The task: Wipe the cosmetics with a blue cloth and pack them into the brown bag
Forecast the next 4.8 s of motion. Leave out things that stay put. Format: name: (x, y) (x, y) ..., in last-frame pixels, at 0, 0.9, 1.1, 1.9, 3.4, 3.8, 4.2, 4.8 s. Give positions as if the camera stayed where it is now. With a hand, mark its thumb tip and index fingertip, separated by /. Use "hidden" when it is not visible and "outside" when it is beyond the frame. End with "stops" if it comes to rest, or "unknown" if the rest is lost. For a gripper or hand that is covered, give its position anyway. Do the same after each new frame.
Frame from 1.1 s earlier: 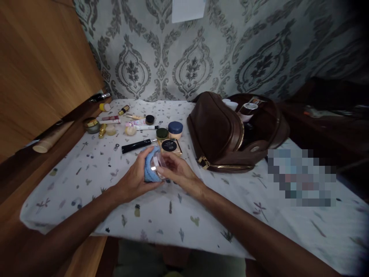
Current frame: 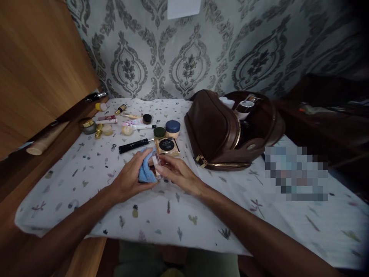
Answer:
blue cloth: (146, 170) (141, 161) (140, 160) (143, 166) stops
round pink compact: (155, 163) (163, 156) (165, 154) (286, 104) hidden hidden hidden (256, 138)
left hand: (156, 180)/(154, 149) (160, 153)/(155, 148) (163, 153)/(156, 149) (285, 104)/(263, 100) (249, 141)/(243, 143) (254, 141)/(244, 143) (249, 141)/(240, 143) (237, 116)/(236, 118)
right hand: (155, 166)/(150, 158) (173, 139)/(157, 149) (179, 137)/(159, 148) (268, 151)/(265, 152) (288, 162)/(269, 151) (276, 161)/(265, 152) (271, 161)/(263, 150) (275, 152)/(263, 139)

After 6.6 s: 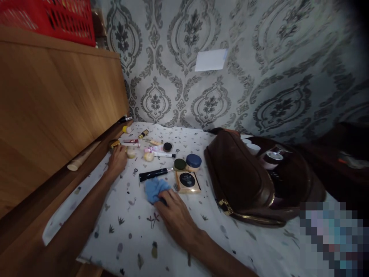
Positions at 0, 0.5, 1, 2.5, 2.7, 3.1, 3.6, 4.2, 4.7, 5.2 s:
blue cloth: (156, 189) (168, 179) (167, 179) (165, 180) (163, 181) (163, 182) (164, 180) (163, 182) (159, 177) (163, 194)
beige cosmetic tube: (153, 142) (153, 142) (153, 142) (153, 142) (153, 142) (153, 142) (153, 142) (157, 150) (172, 174) (186, 181)
small black and gold bottle: (144, 134) (144, 134) (145, 132) hidden hidden (147, 165) stops
left hand: (125, 152)/(129, 150) (125, 155)/(131, 150) (145, 135)/(142, 134) unknown
right hand: (163, 205)/(155, 206) (172, 193)/(164, 191) (171, 195)/(163, 191) (166, 199)/(162, 192) (164, 203)/(159, 190) (166, 203)/(158, 193) (165, 201)/(158, 194) (166, 200)/(159, 192) (174, 191)/(172, 180) (195, 189)/(193, 185)

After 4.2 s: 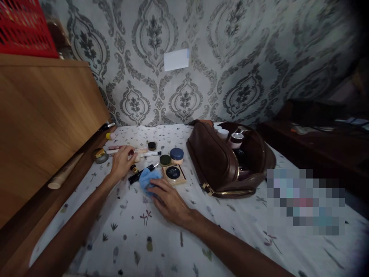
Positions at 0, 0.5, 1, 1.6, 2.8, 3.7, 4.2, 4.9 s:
blue cloth: (149, 180) (144, 176) (151, 191) (171, 183) (162, 184) (167, 186) (150, 175) (161, 202)
beige cosmetic tube: (140, 152) (156, 171) (170, 174) (179, 179) (179, 181) (180, 183) (174, 179) (172, 204)
left hand: (136, 153)/(136, 153) (158, 187)/(163, 183) (155, 185)/(154, 186) (172, 187)/(174, 177) (163, 184)/(166, 179) (167, 187)/(170, 181) (153, 172)/(155, 170) (175, 199)/(176, 198)
right hand: (154, 196)/(146, 190) (159, 186)/(158, 176) (177, 179)/(177, 177) (178, 184)/(175, 180) (187, 173)/(190, 176) (183, 180)/(183, 182) (192, 175)/(191, 171) (182, 185)/(175, 177)

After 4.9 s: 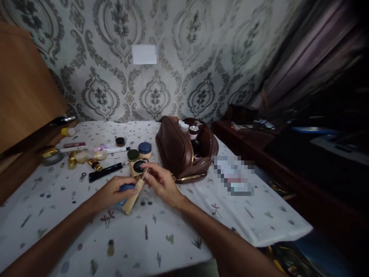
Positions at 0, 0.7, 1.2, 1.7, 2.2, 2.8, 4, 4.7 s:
blue cloth: (125, 194) (124, 197) (141, 199) (210, 191) hidden hidden hidden hidden
beige cosmetic tube: (135, 193) (147, 174) (173, 165) (223, 137) (215, 135) hidden hidden hidden
left hand: (139, 189)/(141, 189) (137, 184)/(126, 192) (156, 186)/(154, 186) (216, 183)/(214, 157) (202, 176)/(208, 169) (202, 174)/(207, 167) (199, 174)/(207, 165) (202, 191)/(206, 188)
right hand: (145, 173)/(139, 167) (159, 159)/(157, 152) (196, 148)/(193, 144) (245, 125)/(242, 119) (224, 125)/(217, 123) (202, 140)/(198, 144) (204, 141)/(202, 143) (202, 144)/(197, 147)

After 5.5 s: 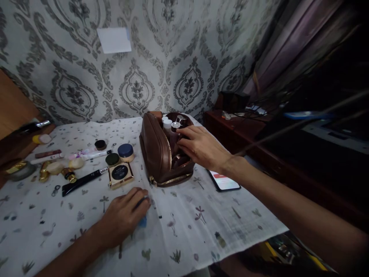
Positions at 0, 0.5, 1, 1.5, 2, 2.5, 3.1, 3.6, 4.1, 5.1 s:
blue cloth: (142, 219) (138, 218) (104, 184) (103, 192) (102, 201) (101, 189) (114, 192) (105, 194) (100, 194) (104, 208)
white tube with black cap: (97, 155) (97, 155) (97, 155) (99, 155) (118, 178) (121, 183) (123, 185) (118, 187) (117, 188) (118, 194)
left hand: (142, 205)/(147, 203) (143, 202)/(143, 203) (105, 170)/(108, 173) (93, 156)/(95, 154) (107, 181)/(109, 178) (102, 175)/(106, 173) (119, 194)/(120, 187) (107, 195)/(112, 189) (104, 195)/(112, 189) (114, 205)/(113, 203)
right hand: (179, 145)/(178, 148) (178, 146)/(175, 149) (132, 196)/(126, 199) (118, 198)/(115, 204) (118, 188)/(121, 177) (116, 190)/(120, 183) (119, 189)/(123, 186) (120, 187)/(125, 186) (122, 189)/(124, 186) (116, 198)/(117, 191)

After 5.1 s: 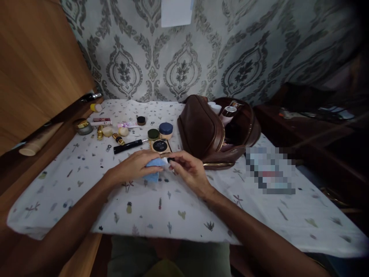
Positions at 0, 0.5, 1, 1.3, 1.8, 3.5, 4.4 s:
blue cloth: (153, 168) (138, 156) (136, 155) (139, 154) (144, 162) hidden (213, 130)
white tube with black cap: (165, 162) (163, 151) (156, 153) (160, 151) (169, 153) (270, 124) (251, 128)
left hand: (163, 168)/(159, 167) (148, 151)/(147, 152) (147, 141)/(142, 151) (146, 141)/(146, 149) (150, 141)/(144, 155) unknown
right hand: (169, 162)/(167, 157) (180, 150)/(181, 151) (171, 160)/(171, 156) (174, 155)/(174, 158) (185, 155)/(185, 154) (286, 115)/(274, 119) (260, 122)/(250, 128)

